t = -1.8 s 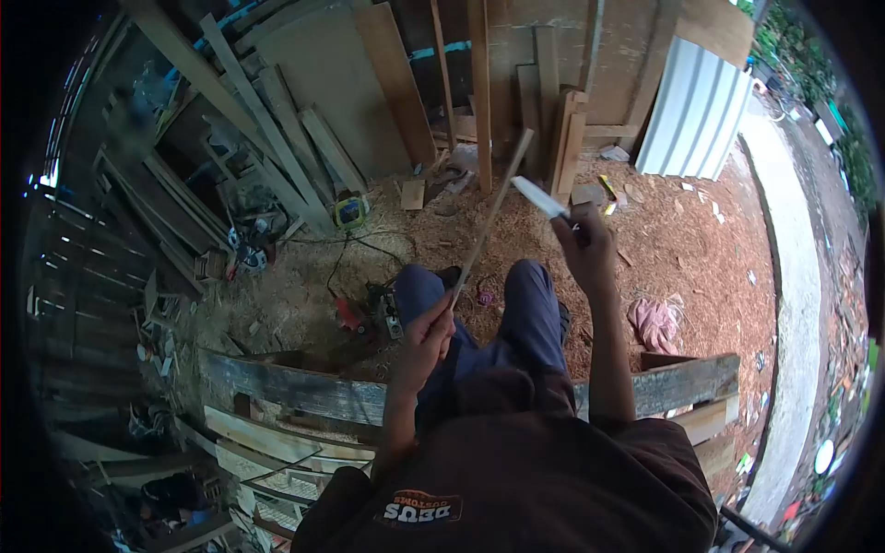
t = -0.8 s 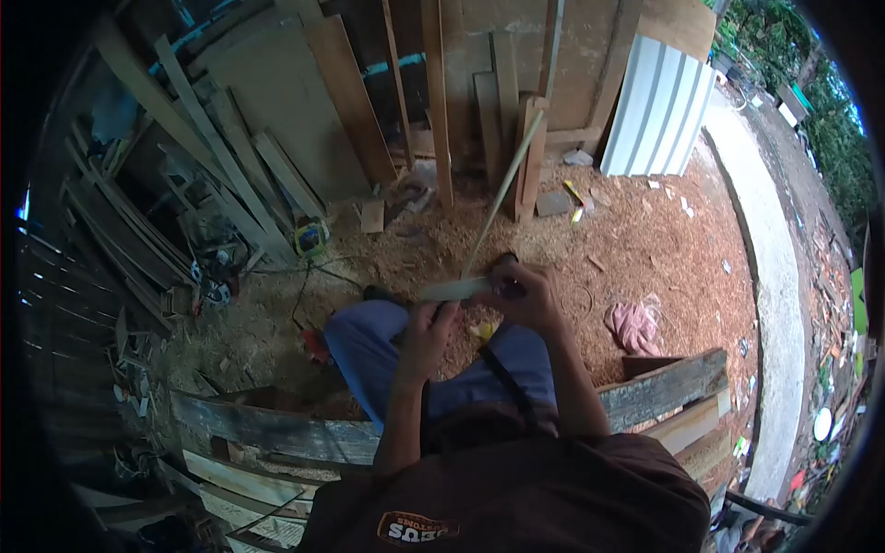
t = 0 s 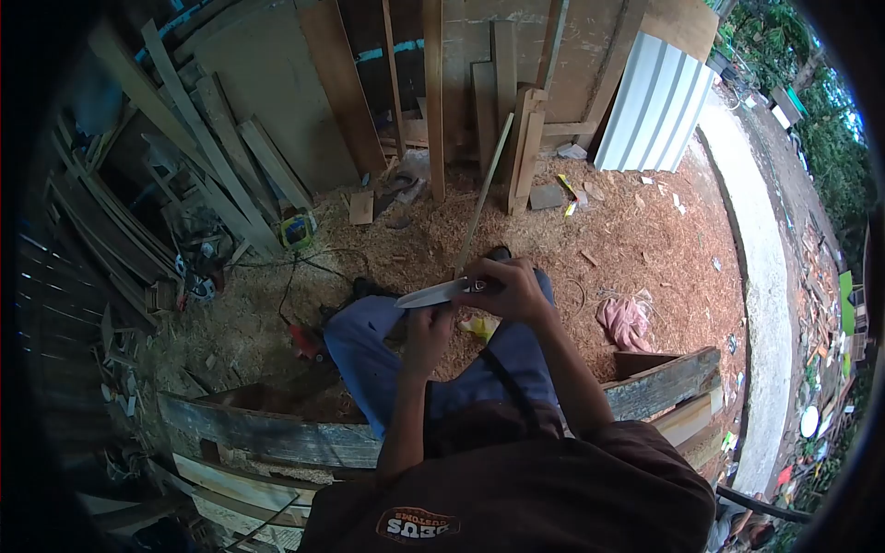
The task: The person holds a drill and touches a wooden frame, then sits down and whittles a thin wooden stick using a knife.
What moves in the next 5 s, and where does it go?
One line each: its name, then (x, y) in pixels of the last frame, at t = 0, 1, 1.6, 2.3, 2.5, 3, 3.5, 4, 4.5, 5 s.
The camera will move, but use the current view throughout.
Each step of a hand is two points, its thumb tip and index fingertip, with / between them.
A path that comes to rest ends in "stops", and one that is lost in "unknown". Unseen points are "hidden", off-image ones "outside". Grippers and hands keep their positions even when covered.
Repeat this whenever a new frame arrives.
knife with silver blade and dark handle: (447, 292) (479, 254) (454, 271) (484, 250) (437, 274) (436, 287) (446, 285) (477, 240) (442, 256) (427, 275)
long thin wooden stick: (474, 224) (438, 229) (469, 209) (451, 225) (443, 214) (467, 225) (463, 234) (446, 226) (438, 228) (442, 252)
left hand: (449, 298)/(457, 304) (431, 300)/(441, 286) (452, 286)/(462, 289) (437, 281)/(445, 272) (435, 289)/(440, 281) (442, 297)/(449, 298) (440, 295)/(449, 300) (430, 286)/(439, 281) (430, 280)/(433, 278) (432, 287)/(430, 293)
right hand: (460, 302)/(472, 278) (491, 264)/(501, 248) (468, 278)/(468, 252) (496, 260)/(496, 242) (453, 283)/(451, 259) (454, 300)/(457, 271) (464, 293)/(466, 270) (488, 253)/(496, 237) (460, 267)/(463, 245) (445, 288)/(452, 259)

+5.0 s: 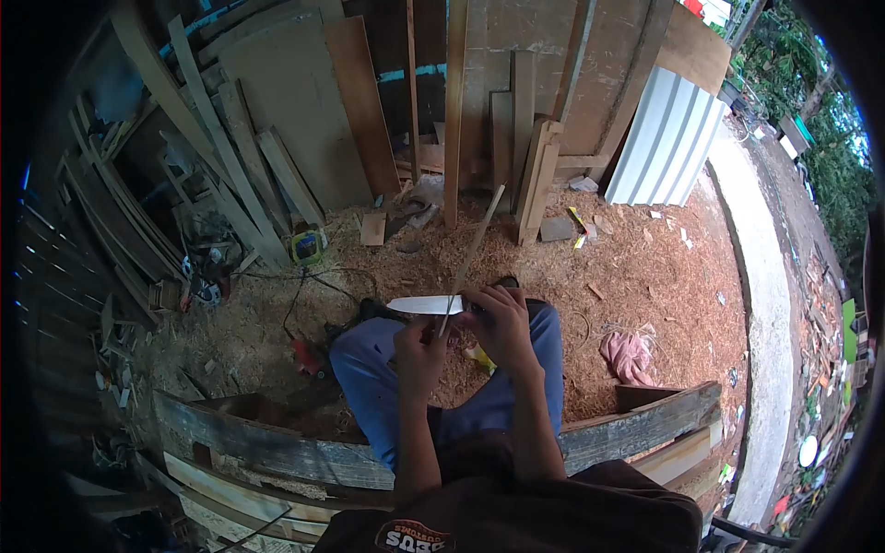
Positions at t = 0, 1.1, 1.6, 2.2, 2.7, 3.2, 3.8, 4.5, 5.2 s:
knife with silver blade and dark handle: (442, 306) (515, 285) (464, 290) (434, 312) (448, 314) (484, 288) (446, 305) (563, 262) (472, 292)
long thin wooden stick: (458, 283) (445, 309) (427, 294) (445, 295) (448, 304) (426, 319) (438, 319) (363, 327) (412, 311)
left hand: (446, 318)/(443, 323) (442, 320)/(438, 307) (426, 308)/(431, 314) (438, 317)/(443, 321) (445, 323)/(450, 323) (421, 325)/(431, 318) (442, 319)/(443, 315) (373, 330)/(375, 317) (415, 309)/(410, 293)
right hand: (459, 319)/(467, 291) (512, 295)/(526, 278) (476, 305)/(484, 285) (449, 327)/(458, 312) (461, 328)/(469, 307) (492, 300)/(502, 280) (460, 318)/(468, 294) (560, 280)/(571, 273) (478, 307)/(489, 293)

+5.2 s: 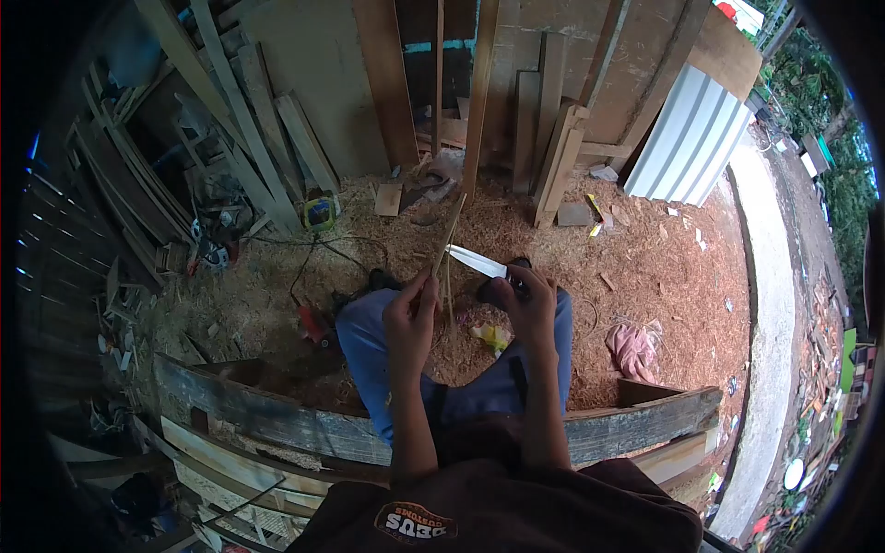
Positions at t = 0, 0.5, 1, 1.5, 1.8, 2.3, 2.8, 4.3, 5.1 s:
knife with silver blade and dark handle: (491, 268) (467, 283) (566, 248) (454, 277) (452, 288) (540, 259) (443, 291) (493, 268) (451, 293)
long thin wooden stick: (429, 283) (443, 293) (413, 303) (439, 291) (441, 299) (431, 296) (450, 295) (425, 291) (444, 300)
left hand: (433, 281)/(428, 264) (451, 293)/(447, 291) (425, 290)/(427, 297) (442, 290)/(445, 287) (450, 298)/(452, 296) (432, 293)/(440, 281) (452, 302)/(456, 304) (425, 283)/(435, 291) (452, 299)/(451, 300)
right hand: (496, 284)/(509, 271) (477, 297)/(488, 276) (567, 264)/(576, 254) (473, 287)/(473, 279) (473, 301)/(476, 278) (549, 277)/(548, 272) (460, 305)/(467, 289) (503, 285)/(510, 275) (469, 307)/(474, 285)

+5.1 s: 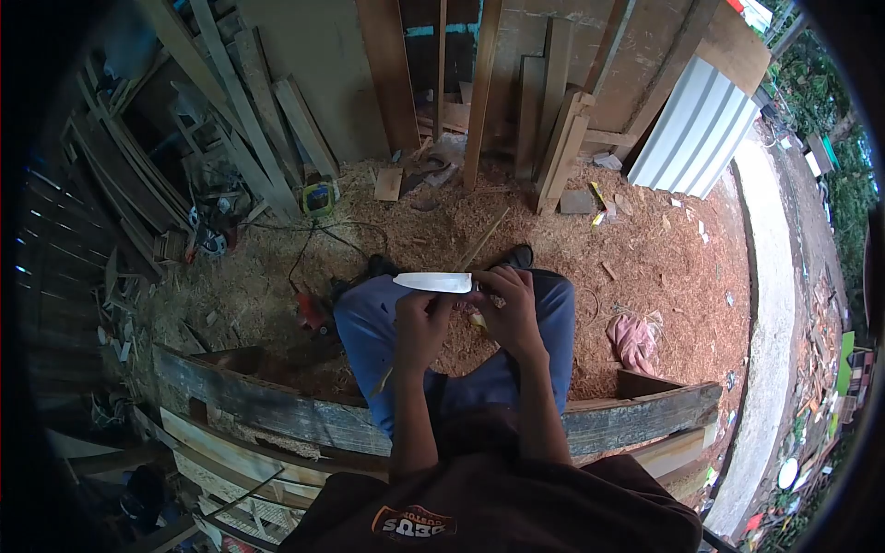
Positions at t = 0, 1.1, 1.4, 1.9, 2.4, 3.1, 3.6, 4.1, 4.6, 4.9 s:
knife with silver blade and dark handle: (452, 283) (466, 281) (515, 261) (494, 270) (459, 282) (484, 281) (578, 250) (493, 259) (451, 281) (497, 264)
long thin wooden stick: (445, 290) (438, 288) (430, 289) (437, 292) (445, 303) (449, 306) (380, 304) (419, 290) (435, 297) (437, 305)
left hand: (453, 290)/(452, 291) (440, 287)/(441, 280) (433, 284)/(434, 270) (443, 285)/(447, 270) (452, 295)/(455, 291) (467, 294)/(466, 298) (384, 299)/(391, 303) (428, 280)/(434, 283) (444, 290)/(445, 291) (451, 293)/(454, 282)
right hand: (471, 297)/(476, 276) (480, 295)/(491, 277) (520, 280)/(537, 265) (502, 288)/(517, 272) (473, 301)/(482, 279) (497, 295)/(510, 273) (580, 264)/(589, 260) (506, 274)/(508, 264) (468, 293)/(474, 274) (510, 279)/(516, 262)

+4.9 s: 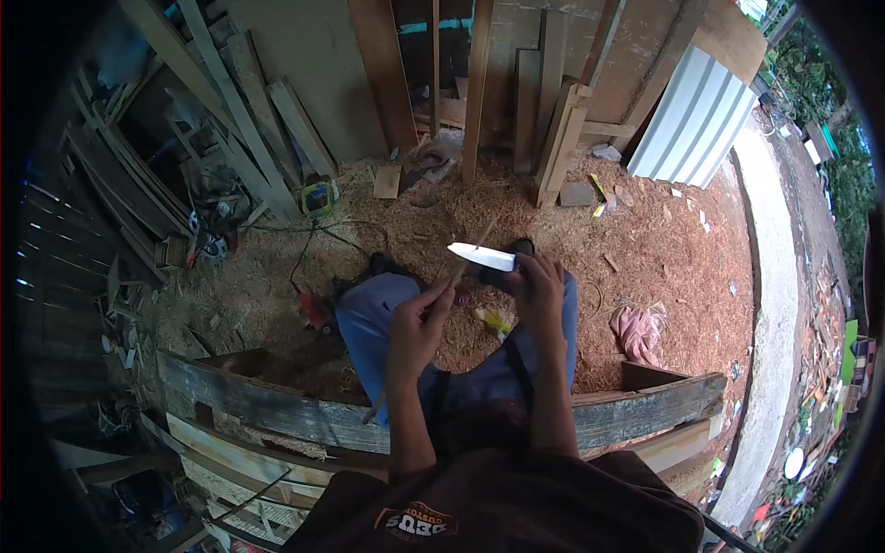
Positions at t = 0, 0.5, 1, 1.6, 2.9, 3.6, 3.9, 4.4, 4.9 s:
knife with silver blade and dark handle: (496, 260) (493, 255) (577, 234) (445, 281) (492, 262) (483, 265) (489, 248) (463, 277) (478, 280)
long thin wooden stick: (437, 303) (430, 300) (408, 310) (436, 295) (409, 310) (401, 211) (407, 202) (489, 198) (504, 227)
left hand: (451, 290)/(453, 279) (440, 288)/(441, 276) (413, 301)/(415, 289) (443, 292)/(445, 289) (439, 300)/(436, 297) (456, 276)/(466, 268) (445, 275)/(454, 282) (462, 289)/(465, 287) (467, 291)/(464, 295)
right hand: (511, 274)/(515, 257) (506, 276)/(515, 262) (581, 252)/(584, 249) (460, 294)/(469, 281) (491, 281)/(496, 273) (467, 283)/(463, 291) (485, 271)/(481, 274) (478, 292)/(488, 275) (486, 294)/(498, 273)

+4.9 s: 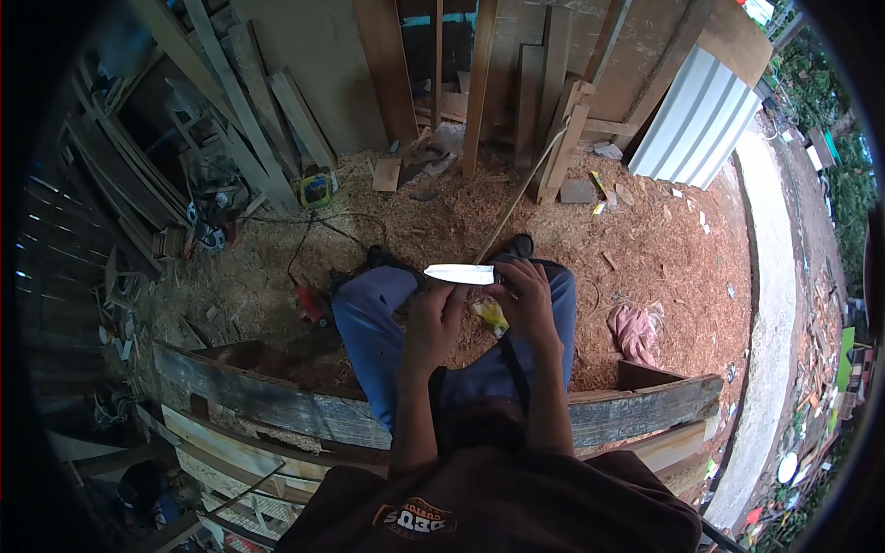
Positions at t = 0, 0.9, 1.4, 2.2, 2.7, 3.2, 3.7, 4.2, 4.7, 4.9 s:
knife with silver blade and dark handle: (477, 275) (486, 250) (443, 279) (497, 258) (610, 249) (506, 240) (526, 242) (477, 265) (463, 287) (469, 284)
long thin wooden stick: (505, 221) (434, 196) (473, 194) (511, 235) (421, 226) (499, 219) (514, 246) (479, 223) (486, 231) (483, 231)
left hand: (465, 286)/(462, 290) (431, 275)/(445, 269) (448, 284)/(458, 292) (467, 293)/(467, 280) (386, 298)/(398, 290) (447, 295)/(455, 281) (472, 311)/(478, 298) (457, 284)/(464, 268) (449, 296)/(460, 292) (448, 298)/(457, 284)
right hand: (484, 290)/(498, 268) (498, 276)/(504, 261) (465, 296)/(467, 270) (509, 276)/(518, 255) (611, 268)/(618, 261) (511, 261)/(500, 248) (507, 268)/(501, 268) (485, 277)/(480, 269) (477, 304)/(484, 272) (491, 291)/(499, 268)

